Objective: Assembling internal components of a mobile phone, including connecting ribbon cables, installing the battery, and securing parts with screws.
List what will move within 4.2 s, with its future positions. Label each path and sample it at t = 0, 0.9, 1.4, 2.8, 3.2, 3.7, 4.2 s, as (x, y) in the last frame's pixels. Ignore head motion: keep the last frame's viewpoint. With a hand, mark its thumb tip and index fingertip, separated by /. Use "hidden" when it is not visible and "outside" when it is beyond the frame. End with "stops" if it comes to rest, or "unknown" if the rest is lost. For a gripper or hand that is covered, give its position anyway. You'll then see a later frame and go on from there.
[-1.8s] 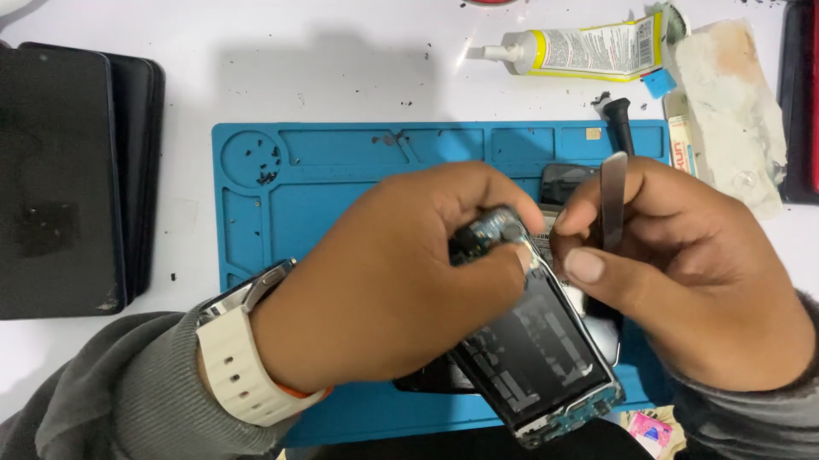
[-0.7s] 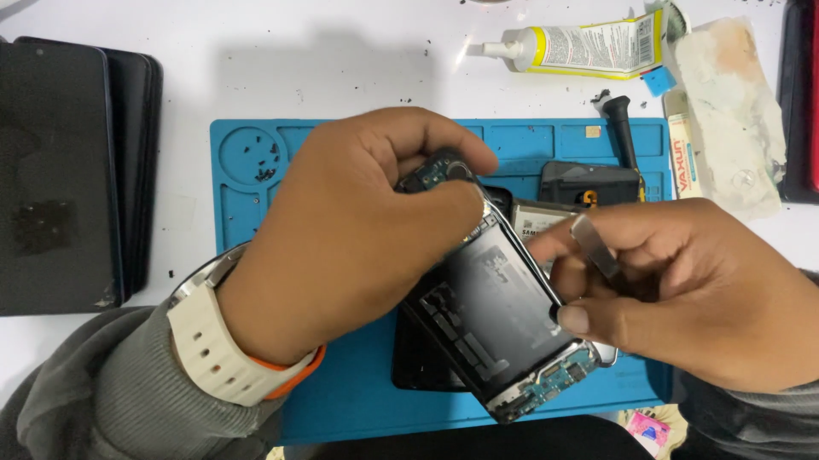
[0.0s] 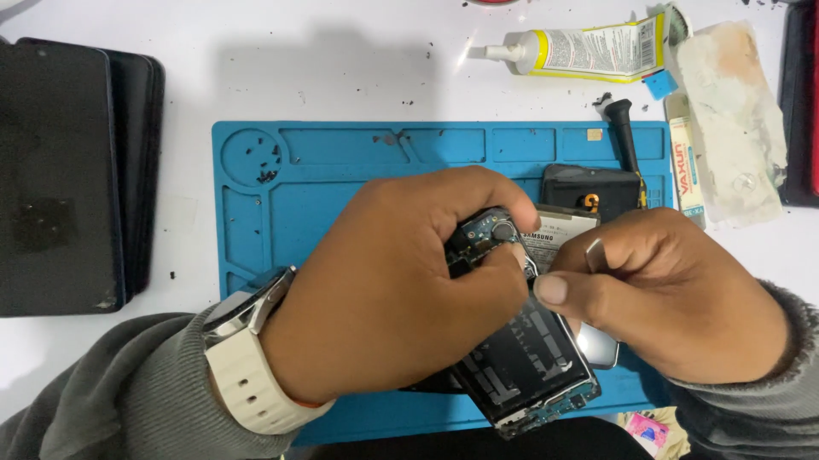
opened phone chassis with circuit boards: (499, 332) (511, 328) (508, 327) (468, 207) (493, 150) (409, 116) (391, 117)
curved metal tweezers: (598, 266) (594, 247) (601, 262) (631, 173) (659, 147) (582, 152) (566, 174)
left hand: (509, 254)/(529, 245) (506, 240)/(545, 227) (512, 256)/(536, 240) (424, 123)/(446, 73) (427, 75)/(432, 33) (364, 50)/(375, 26) (349, 44)/(324, 67)
right hand: (539, 285)/(603, 332) (558, 268)/(566, 305) (548, 270)/(569, 316) (559, 239)/(551, 176) (574, 221)/(584, 141) (602, 170)/(583, 132) (451, 332)/(441, 303)

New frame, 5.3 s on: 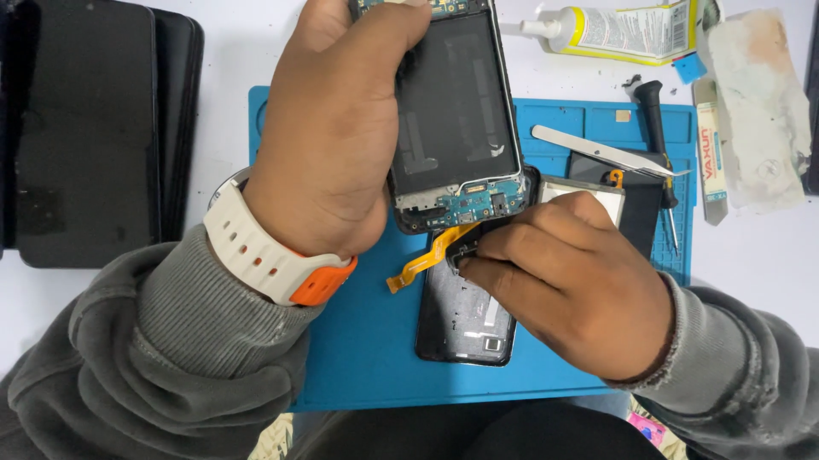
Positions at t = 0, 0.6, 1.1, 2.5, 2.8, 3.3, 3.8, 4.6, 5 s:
opened phone chassis with circuit boards: (445, 83) (445, 86) (443, 85) (441, 84) (429, 61) (464, 69) (523, 92) (531, 92) (530, 91)
narrow black speaker module: (471, 245) (465, 254) (462, 253) (487, 250) (522, 260) (546, 278) (579, 208) (548, 225) (548, 222)
left hand: (419, 15)/(407, 14) (423, 3)/(403, 10) (418, 20)/(398, 21) (420, 10)/(407, 8) outside/(343, 40) (443, 34)/outside (506, 103)/(523, 24) (504, 126)/(532, 34) (501, 129)/(532, 38)
right hand: (492, 272)/(465, 263) (483, 280)/(465, 245) (484, 263)/(477, 265) (502, 259)/(501, 229) (563, 276)/(549, 273) (588, 324)/(587, 311) (586, 239)/(613, 222) (583, 249)/(569, 242) (583, 242)/(569, 236)

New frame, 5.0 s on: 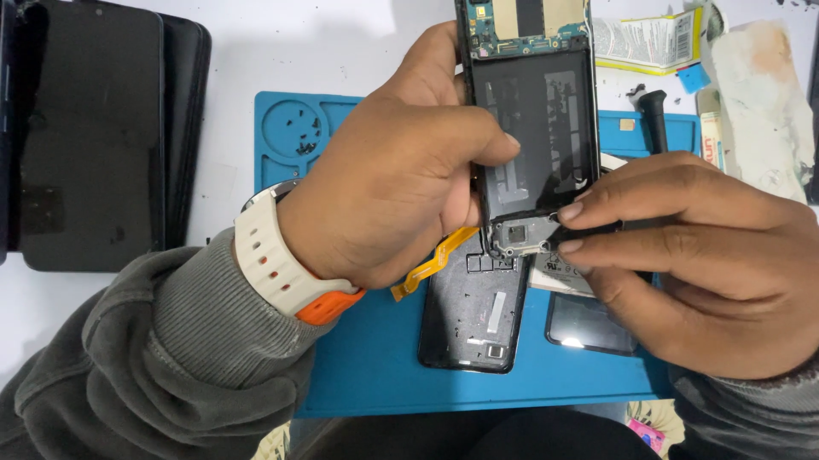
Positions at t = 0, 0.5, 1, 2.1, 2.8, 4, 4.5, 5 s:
opened phone chassis with circuit boards: (534, 102) (528, 104) (569, 67) (585, 56) (546, 49) (478, 30) (474, 38) (466, 38)
narrow black speaker module: (550, 233) (548, 227) (566, 198) (570, 201) (553, 194) (529, 225) (565, 236) (497, 307)
left hand: (505, 140)/(536, 50) (506, 151)/(534, 45) (538, 206)/(577, 32) (520, 203)/outside (539, 159)/(550, 12) (509, 100)/outside (504, 94)/outside (491, 72)/outside
right hand: (585, 252)/(571, 246) (593, 248)/(558, 256) (587, 236)/(581, 226) (635, 188)/(647, 159) (594, 215)/(621, 161) (560, 231)/(532, 193) (540, 250)/(560, 209) (503, 248)/(536, 209)

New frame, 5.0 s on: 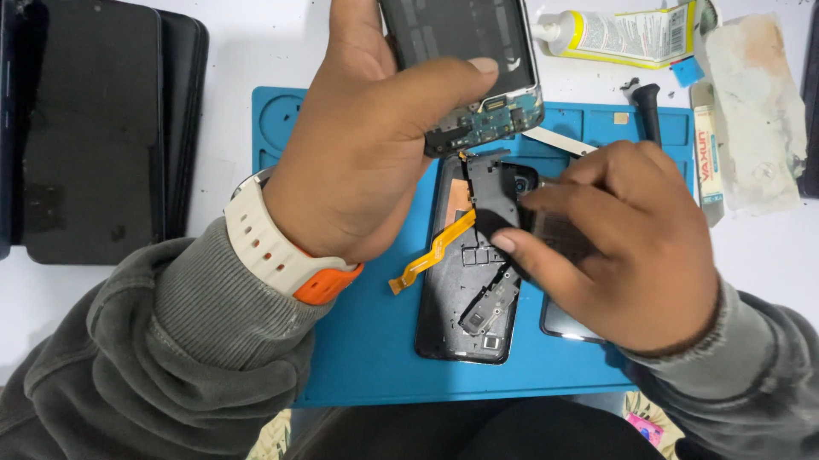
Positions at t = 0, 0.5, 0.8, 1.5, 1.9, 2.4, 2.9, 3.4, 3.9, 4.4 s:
opened phone chassis with circuit boards: (457, 32) (448, 30) (434, 32) (423, 33) (423, 37) (427, 33) (423, 32) (425, 43) (424, 53) (485, 66)
wide black motherboard cover: (493, 198) (501, 191) (537, 146) (518, 146) (529, 147) stops
tiny orange-tipped button flex cable: (467, 178) (467, 178) (467, 178) (467, 178) (467, 178) (466, 191) (486, 190) (509, 190) (535, 190) (604, 221)
left hand: (481, 65)/outside (469, 46)/outside (431, 9)/outside (406, 0)/(372, 2) outside/(384, 2) outside outside/(417, 23) outside/(419, 25) outside/(424, 29) (436, 96)/outside
right hand: (497, 240)/(529, 201) (516, 223)/(548, 225) (553, 179)/(588, 150) (555, 157)/(539, 138) (499, 166)/(487, 166) (483, 184)/(484, 187) (469, 189)/(461, 177) (480, 191)/(473, 187) (554, 186)/(563, 179) (583, 249)/(573, 177)

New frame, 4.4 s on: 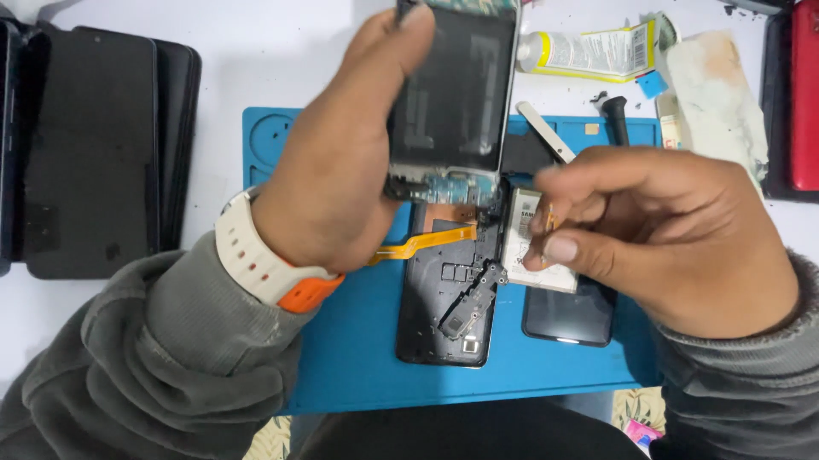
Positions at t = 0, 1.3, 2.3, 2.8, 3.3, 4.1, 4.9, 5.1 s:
opened phone chassis with circuit boards: (454, 83) (463, 95) (517, 184) (516, 192) (523, 196) (514, 165) (531, 166) (531, 169)
curved metal tweezers: (557, 144) (557, 144) (557, 144) (557, 144) (557, 144) hidden (701, 217) (680, 229)
tiny orange-tipped button flex cable: (550, 222) (544, 312) (551, 190) (533, 204) (537, 187) (543, 153) (551, 154) (551, 156)
left hand: (411, 112)/(423, 19) (455, 46)/(496, 35) (527, 195)/(533, 166) (518, 205)/(527, 89) (559, 202)/(530, 242) (517, 166)/(516, 198) (531, 169)/(532, 199) (530, 167)/(532, 199)
right hand: (551, 251)/(539, 184) (599, 325)/(575, 300) (586, 180)/(587, 186) (550, 206)/(551, 197) (567, 197)/(570, 191) (600, 144)/(602, 134) (697, 245)/(740, 228) (672, 239)/(720, 225)

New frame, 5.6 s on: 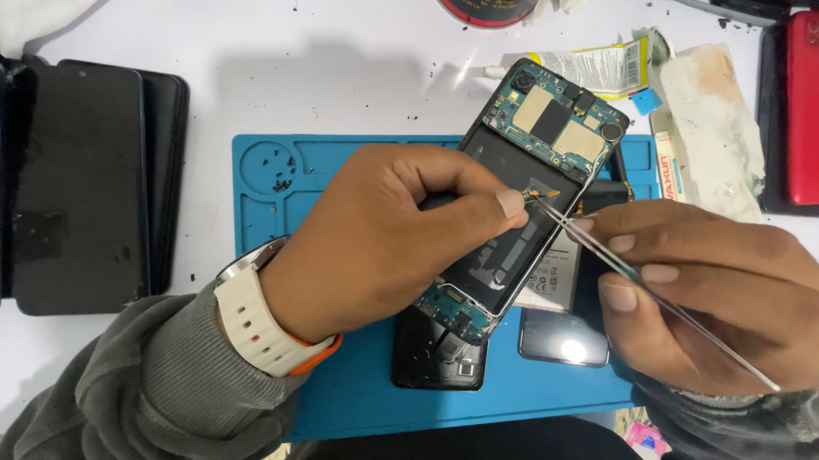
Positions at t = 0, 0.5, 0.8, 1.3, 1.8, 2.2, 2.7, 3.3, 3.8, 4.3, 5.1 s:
opened phone chassis with circuit boards: (516, 204) (523, 200) (526, 219) (530, 237) (529, 239) (531, 238) (530, 237) (531, 236) (529, 237) (519, 251) (520, 259)
curved metal tweezers: (646, 284) (684, 279) (713, 216) (676, 241) (678, 241) (680, 235) (678, 237) (683, 237) (699, 224) (670, 251) (672, 265)
tiny orange-tipped button flex cable: (535, 194) (537, 188) (543, 236) (545, 261) (549, 265) (548, 264) (549, 264) (552, 263) (548, 264) (542, 286) (537, 295)
left hand: (519, 199)/(521, 227) (518, 199)/(519, 227) (519, 239)/(514, 271) (525, 260)/(508, 289) (527, 262)/(512, 292) (526, 262)/(515, 292) (528, 260)/(517, 290) (530, 260)/(519, 290) (523, 263)/(511, 293) (514, 278)/(484, 315) (515, 290)/(484, 325)
right hand: (618, 280)/(663, 276) (643, 259)/(692, 258) (765, 215)/(743, 193) (702, 229)/(693, 221) (697, 226)/(688, 218) (702, 224)/(700, 201) (696, 225)/(705, 186) (700, 223)/(703, 183) (749, 213)/(712, 192) (671, 251)/(638, 228) (636, 281)/(622, 259)

